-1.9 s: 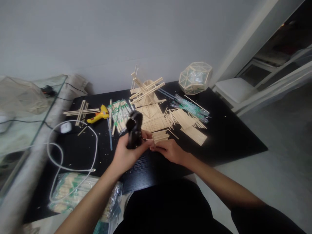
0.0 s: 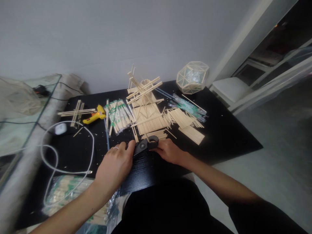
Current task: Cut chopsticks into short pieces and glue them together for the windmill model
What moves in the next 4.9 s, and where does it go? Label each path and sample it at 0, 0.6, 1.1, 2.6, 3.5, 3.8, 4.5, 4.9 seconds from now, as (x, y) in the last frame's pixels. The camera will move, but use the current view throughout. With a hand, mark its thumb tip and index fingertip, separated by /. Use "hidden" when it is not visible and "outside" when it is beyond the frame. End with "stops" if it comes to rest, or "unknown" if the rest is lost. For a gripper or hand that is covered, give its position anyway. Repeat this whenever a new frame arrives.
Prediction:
black cutting pliers: (142, 146) (136, 131) (141, 133) (144, 141) (129, 126) (114, 121) (120, 122) (119, 122)
long wooden chopstick: (148, 138) (147, 132) (150, 133) (154, 135) (140, 138) (132, 131) stops
short chopstick piece: hidden (167, 145) (171, 140) (172, 146) (172, 146) (172, 146) (169, 141) (154, 150)
left hand: (124, 151)/(130, 147) (126, 138)/(128, 133) (140, 135)/(132, 144) (149, 142)/(136, 150) (137, 134)/(136, 136) (127, 127)/(126, 130) (131, 129)/(129, 132) (131, 129)/(129, 131)
right hand: (150, 149)/(149, 150) (163, 145)/(164, 145) (173, 146)/(174, 144) (148, 131)/(151, 134) (144, 150)/(147, 146) (147, 155)/(143, 158) (170, 142)/(170, 139) (162, 150)/(159, 152)

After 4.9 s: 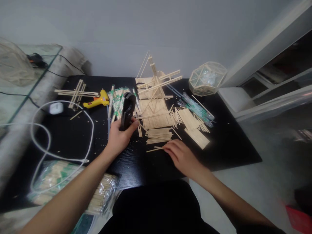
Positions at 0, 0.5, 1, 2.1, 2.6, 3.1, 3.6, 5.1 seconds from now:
black cutting pliers: (127, 112) (128, 112) (129, 113) (137, 115) (132, 112) (132, 113) (139, 118) (146, 123)
long wooden chopstick: (141, 125) (142, 127) (141, 126) (154, 116) (147, 120) (147, 119) (152, 120) (162, 124)
short chopstick piece: (161, 148) (156, 138) hidden hidden hidden hidden hidden hidden
left hand: (139, 123)/(136, 124) (139, 123)/(136, 125) (140, 123)/(137, 126) (138, 123)/(136, 127) (133, 121)/(132, 124) (136, 120)/(133, 124) (139, 125)/(135, 130) (139, 132)/(136, 133)
right hand: (167, 150)/(163, 150) (159, 143)/(156, 145) (158, 143)/(157, 141) (168, 117)/(166, 117) (158, 118)/(156, 120) (160, 120)/(157, 124) (152, 123)/(149, 121) (155, 120)/(155, 126)

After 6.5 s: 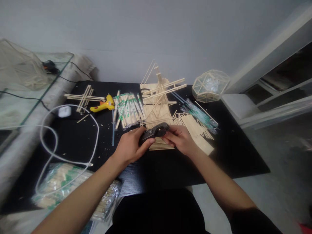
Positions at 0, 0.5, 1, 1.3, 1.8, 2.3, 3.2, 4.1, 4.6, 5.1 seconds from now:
long wooden chopstick: (171, 137) (172, 143) (171, 146) (172, 147) (173, 147) (175, 149) (176, 149) stops
left hand: (153, 138)/(146, 139) (153, 136)/(144, 142) (153, 135)/(142, 145) (154, 134)/(141, 146) (151, 132)/(140, 142) (153, 136)/(142, 134) (152, 136)/(141, 138) (153, 137)/(142, 138) (153, 137)/(142, 138) (153, 136)/(142, 135)

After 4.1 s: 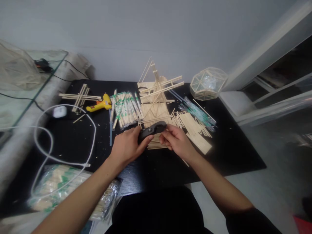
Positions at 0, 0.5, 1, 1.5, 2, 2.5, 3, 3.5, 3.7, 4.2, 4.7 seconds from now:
black cutting pliers: (152, 131) (152, 131) (152, 130) (152, 130) (146, 121) (136, 117) (108, 109) (111, 111) (114, 112) (119, 115) (165, 142)
long wooden chopstick: (175, 149) (175, 149) (175, 149) (175, 149) (176, 151) (164, 129) (135, 125) (134, 126) (135, 127) (139, 130) (160, 154)
short chopstick piece: hidden hidden hidden hidden hidden hidden hidden (159, 135) (159, 135) (157, 137) (163, 153)
left hand: (150, 136)/(140, 137) (150, 136)/(140, 137) (150, 135)/(140, 135) (151, 136)/(140, 136) (144, 125)/(144, 140) (146, 129)/(145, 134) (132, 119)/(128, 123) (133, 119)/(130, 127) (134, 120)/(131, 127) (138, 123)/(134, 132) (151, 146)/(160, 140)
right hand: (160, 130)/(161, 134) (161, 129)/(162, 135) (160, 130)/(163, 136) (160, 130)/(163, 136) (161, 129)/(157, 127) (180, 121)/(182, 123) (163, 144)/(163, 141) (164, 139)/(158, 137) (163, 139)/(157, 140) (162, 140)/(156, 139) (160, 150)/(157, 149)

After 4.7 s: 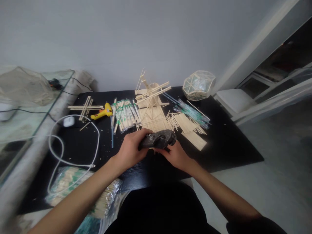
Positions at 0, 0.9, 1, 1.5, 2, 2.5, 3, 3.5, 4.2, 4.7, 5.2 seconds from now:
black cutting pliers: (157, 140) (152, 143) (151, 142) (149, 142) (149, 144) (146, 141) (135, 143) (146, 145) (147, 145) (142, 129) (144, 129)
long wooden chopstick: (154, 151) hidden hidden hidden hidden (153, 143) (152, 139) (151, 140) (150, 140) (150, 130) (154, 133)
short chopstick piece: (158, 150) hidden hidden hidden hidden (154, 146) (152, 145) hidden hidden (161, 137) hidden
left hand: (145, 144)/(153, 137) (156, 147)/(156, 143) (156, 146)/(155, 143) (156, 147)/(154, 142) (155, 147)/(154, 140) (152, 143)/(151, 140) (130, 149)/(128, 138) (137, 151)/(139, 139) (128, 150)/(134, 146) (130, 135)/(129, 133) (144, 132)/(138, 139)
right hand: (156, 148)/(153, 147) (156, 149)/(154, 148) (155, 148)/(154, 148) (155, 149)/(153, 150) (154, 149)/(152, 151) (153, 150)/(150, 151) (152, 150)/(149, 150) (153, 149)/(150, 150) (152, 149)/(150, 151) (159, 141)/(156, 139) (157, 133)/(158, 132)

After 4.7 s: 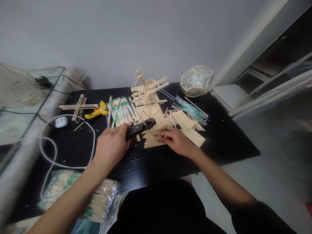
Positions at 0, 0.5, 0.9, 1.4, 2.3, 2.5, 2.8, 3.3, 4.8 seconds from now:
black cutting pliers: (139, 128) (142, 128) (146, 131) (144, 137) (138, 124) (134, 121) (133, 121) (126, 118) (140, 127)
long wooden chopstick: (148, 129) (152, 131) (154, 136) (155, 137) (144, 126) hidden hidden hidden (152, 130)
short chopstick piece: hidden hidden hidden hidden (163, 144) (162, 150) (150, 142) (152, 147) (155, 146)
left hand: (127, 135)/(126, 132) (142, 131)/(135, 138) (144, 133)/(136, 142) (149, 138)/(137, 146) (139, 128)/(130, 140) (142, 129)/(139, 132) (139, 129)/(137, 132) (134, 125)/(132, 128) (144, 132)/(141, 135)
right hand: (158, 139)/(154, 138) (156, 131)/(156, 131) (156, 117)/(152, 124) (150, 127)/(148, 132) (153, 127)/(153, 132) (147, 137)/(147, 142) (151, 146)/(144, 143) (154, 152)/(144, 151) (160, 131)/(158, 130)

